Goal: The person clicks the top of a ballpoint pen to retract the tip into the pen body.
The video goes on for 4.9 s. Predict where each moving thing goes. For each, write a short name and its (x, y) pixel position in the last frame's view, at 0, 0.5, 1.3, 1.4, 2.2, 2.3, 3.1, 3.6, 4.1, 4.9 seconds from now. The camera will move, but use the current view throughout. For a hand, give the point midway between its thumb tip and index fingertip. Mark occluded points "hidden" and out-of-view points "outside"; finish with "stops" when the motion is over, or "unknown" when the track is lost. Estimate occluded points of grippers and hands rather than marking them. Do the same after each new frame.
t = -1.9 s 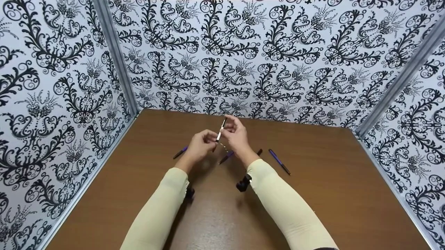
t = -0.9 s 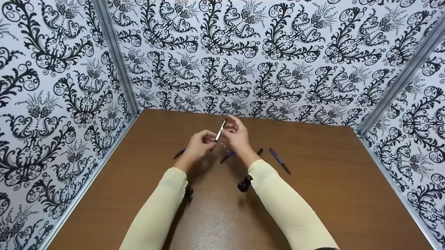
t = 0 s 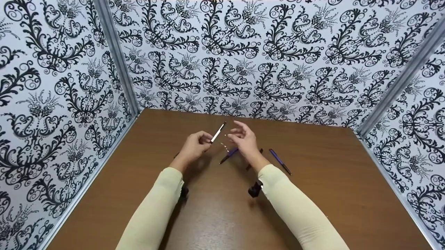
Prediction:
white ballpoint pen with black grip: (216, 136) (214, 139) (208, 147) (207, 147) (205, 150) stops
left hand: (212, 144) (209, 146) (204, 153) (203, 153) (200, 155) (200, 156) (200, 156) (206, 151) (220, 152) (229, 155)
right hand: (232, 130) (232, 135) (237, 138) (237, 139) (239, 139) (239, 138) (240, 139) (243, 142) (248, 142) (247, 140)

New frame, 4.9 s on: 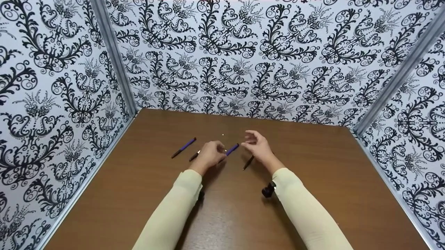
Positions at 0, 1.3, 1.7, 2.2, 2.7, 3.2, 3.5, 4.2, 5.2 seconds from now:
blue ballpoint pen with black grip: (229, 151) (229, 152) (229, 152) (231, 148) (234, 145) stops
left hand: (226, 154) (227, 157) (227, 157) (228, 154) (233, 151) (234, 149) stops

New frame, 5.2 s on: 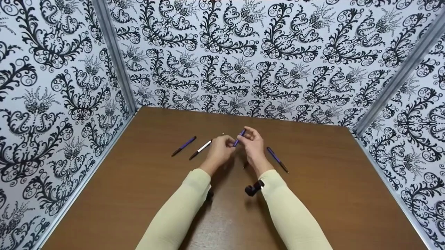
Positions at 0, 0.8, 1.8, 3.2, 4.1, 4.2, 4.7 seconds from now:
blue ballpoint pen with black grip: (237, 142) (237, 141) (237, 142) (234, 141) (230, 146) (229, 148) (227, 150)
left hand: (236, 147) (237, 147) (236, 147) (233, 148) (229, 153) (228, 154) (225, 157)
right hand: (242, 135) (242, 134) (243, 134) (245, 135) (250, 139) stops

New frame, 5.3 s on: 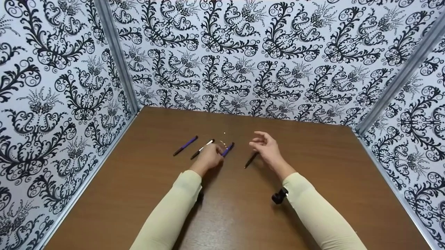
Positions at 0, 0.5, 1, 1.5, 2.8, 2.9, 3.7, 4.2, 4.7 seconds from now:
left hand: (223, 159) (221, 160) (222, 161) (222, 161) (237, 155) (239, 155) (250, 157) (253, 161) (253, 164)
right hand: (253, 140) (253, 140) (254, 140) (253, 141) (266, 140) (267, 140) (267, 145) stops

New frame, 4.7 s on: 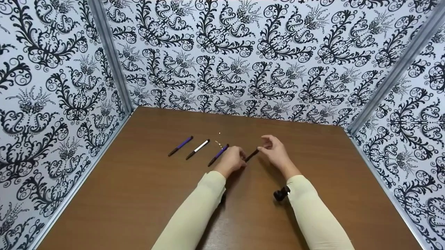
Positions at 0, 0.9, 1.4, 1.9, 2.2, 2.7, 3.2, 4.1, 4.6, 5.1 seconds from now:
black ballpoint pen: (249, 157) (249, 156) (251, 150) (254, 147) stops
left hand: (248, 164) (245, 161) (248, 156) (250, 154) stops
right hand: (261, 145) (262, 144) (265, 141) (268, 137) (266, 137) (261, 138) stops

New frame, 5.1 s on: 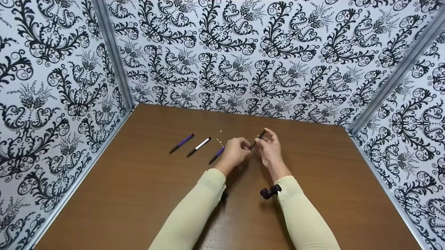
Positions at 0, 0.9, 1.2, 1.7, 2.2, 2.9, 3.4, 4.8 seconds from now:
black ballpoint pen: (255, 142) (255, 143) (254, 143) (250, 147) (246, 152) (244, 155) (241, 157) (240, 156)
left hand: (251, 151) (251, 152) (250, 153) (246, 155) (243, 159) (241, 161) (240, 162) (236, 164)

